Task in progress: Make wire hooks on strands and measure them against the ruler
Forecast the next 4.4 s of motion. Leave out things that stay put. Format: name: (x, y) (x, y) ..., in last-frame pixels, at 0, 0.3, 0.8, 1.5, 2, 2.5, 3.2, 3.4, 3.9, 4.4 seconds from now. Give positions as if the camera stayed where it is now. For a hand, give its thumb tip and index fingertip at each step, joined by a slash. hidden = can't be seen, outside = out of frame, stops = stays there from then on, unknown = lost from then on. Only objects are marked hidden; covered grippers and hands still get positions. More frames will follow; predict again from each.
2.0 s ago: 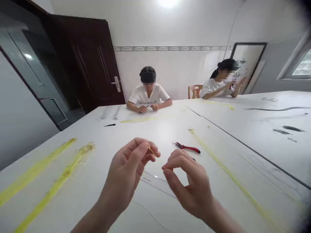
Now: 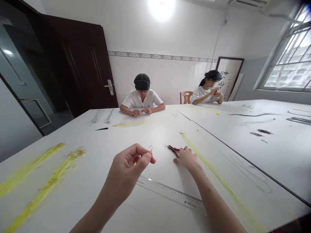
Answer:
small wire hook on a yellow strand: (151, 151) (144, 156) (137, 153) (158, 159) (157, 159) (160, 153) (145, 159) (144, 158) (145, 156) (152, 149)
red and black pliers: (174, 151) (173, 150) (157, 158) (168, 163) (165, 163) (167, 159) (155, 167) (154, 166) (156, 164) (161, 159)
left hand: (151, 153)/(150, 164) (146, 159)/(142, 170) (138, 157)/(134, 170) (156, 162)/(150, 173) (156, 161)/(150, 173) (154, 158)/(148, 172) (129, 172)/(138, 184) (133, 167)/(139, 179) (133, 164)/(137, 179) (153, 151)/(150, 149)
right hand: (176, 153)/(180, 150) (174, 151)/(177, 148) (156, 164)/(156, 156) (171, 167)/(168, 156) (170, 167)/(166, 157) (170, 163)/(168, 156) (159, 176)/(156, 168) (159, 176)/(157, 167) (160, 173)/(159, 166) (164, 166)/(163, 159)

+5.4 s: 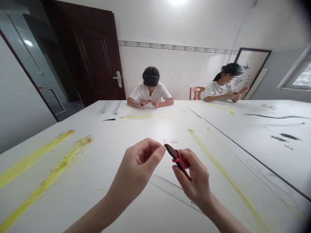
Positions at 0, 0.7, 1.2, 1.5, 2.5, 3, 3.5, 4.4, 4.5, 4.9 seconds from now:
small wire hook on a yellow strand: (164, 145) (164, 150) (163, 158) (158, 157) (155, 165) (156, 166) (156, 165) (157, 163) (157, 162) (155, 161)
red and black pliers: (179, 160) (175, 147) (172, 151) (174, 157) stops
left hand: (166, 146)/(165, 158) (162, 153)/(157, 167) (162, 163)/(149, 175) (155, 162)/(143, 177) (154, 166)/(140, 182) (153, 168)/(141, 182) (154, 168)/(142, 182) (156, 166)/(143, 182) (157, 164)/(146, 181) (156, 164)/(148, 180)
right hand: (175, 166)/(174, 157) (173, 151)/(176, 145) (172, 153)/(176, 149) (170, 149)/(172, 143) (169, 169)/(157, 172) (169, 180)/(152, 173) (166, 172)/(156, 177) (160, 167)/(155, 170) (160, 165)/(156, 168) (160, 164)/(158, 169)

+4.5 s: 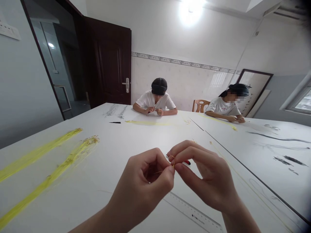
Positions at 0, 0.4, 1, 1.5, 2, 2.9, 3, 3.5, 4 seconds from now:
small wire hook on a yellow strand: (173, 165) (172, 164) (172, 162) (172, 165) (174, 166) (174, 165) (174, 166) (175, 166) (174, 159)
left hand: (173, 167)/(164, 180) (172, 167)/(166, 180) (172, 165)/(165, 178) (173, 166)/(167, 178) (173, 167)/(165, 178) (174, 165)/(169, 179) (175, 164)/(168, 180) (174, 166)/(167, 180) (176, 160)/(171, 172)
right hand: (176, 168)/(174, 170) (175, 167)/(175, 171) (183, 157)/(182, 162) (175, 164)/(178, 170) (174, 167)/(177, 172) (178, 167)/(179, 170) (177, 166)/(179, 171) (178, 168)/(180, 172) (180, 155)/(173, 164)

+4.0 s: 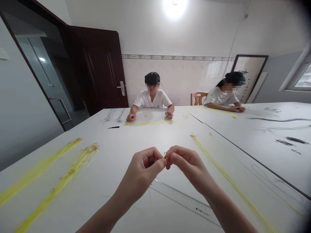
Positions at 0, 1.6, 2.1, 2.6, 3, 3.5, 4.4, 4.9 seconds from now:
small wire hook on a yellow strand: (165, 157) (161, 169) (171, 151) (162, 168) (160, 173) (156, 170) stops
right hand: (170, 153)/(166, 163) (162, 164)/(161, 170) (172, 150)/(169, 154) (162, 166)/(162, 173) (159, 169)/(160, 175) (157, 169)/(159, 174) (160, 172)/(160, 175) (159, 171)/(158, 173)

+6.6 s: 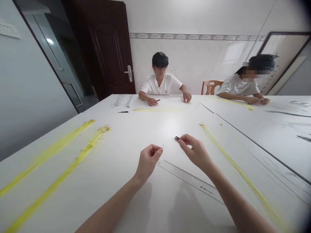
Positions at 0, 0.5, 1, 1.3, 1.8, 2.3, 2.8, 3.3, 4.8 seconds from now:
small wire hook on a yellow strand: (162, 148) (152, 142) (147, 140) (146, 139) (158, 145) (175, 159) (177, 165) (172, 158) (176, 161)
clear plastic ruler: (188, 178) (158, 164) (161, 165) (194, 158) (199, 149) (199, 158) (196, 159) (193, 160) (194, 169)
left hand: (163, 149)/(161, 154) (152, 143)/(153, 147) (147, 140)/(146, 147) (146, 140)/(146, 147) (157, 146)/(156, 152) (174, 160)/(171, 166) (178, 163)/(175, 169) (171, 159)/(168, 167) (171, 165)/(175, 167)
right hand: (178, 143)/(177, 148) (165, 170)/(164, 168) (171, 167)/(167, 172) (204, 156)/(193, 154) (186, 150)/(176, 142) (187, 163)/(181, 160) (186, 161)/(181, 164) (184, 161)/(178, 156) (183, 163)/(181, 161)

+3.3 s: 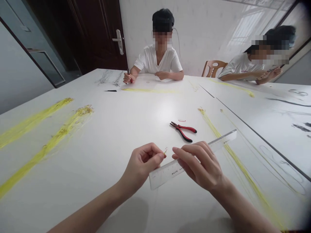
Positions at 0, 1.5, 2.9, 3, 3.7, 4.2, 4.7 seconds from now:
small wire hook on a yellow strand: (165, 152) (170, 156) (164, 153) (161, 149) (163, 152) (164, 152) (163, 154)
clear plastic ruler: (195, 159) (197, 171) (203, 168) (208, 161) (208, 154) (209, 154) (214, 152)
left hand: (164, 154)/(159, 163) (164, 160)/(168, 164) (162, 157)/(160, 164) (158, 153)/(157, 162) (160, 155)/(163, 162) (159, 156)/(162, 163) (159, 158)/(159, 167)
right hand: (181, 156)/(175, 151) (180, 159)/(177, 157) (180, 162)/(183, 155) (185, 166)/(186, 147) (189, 162)/(180, 145) (190, 163)/(181, 146) (194, 162)/(185, 147)

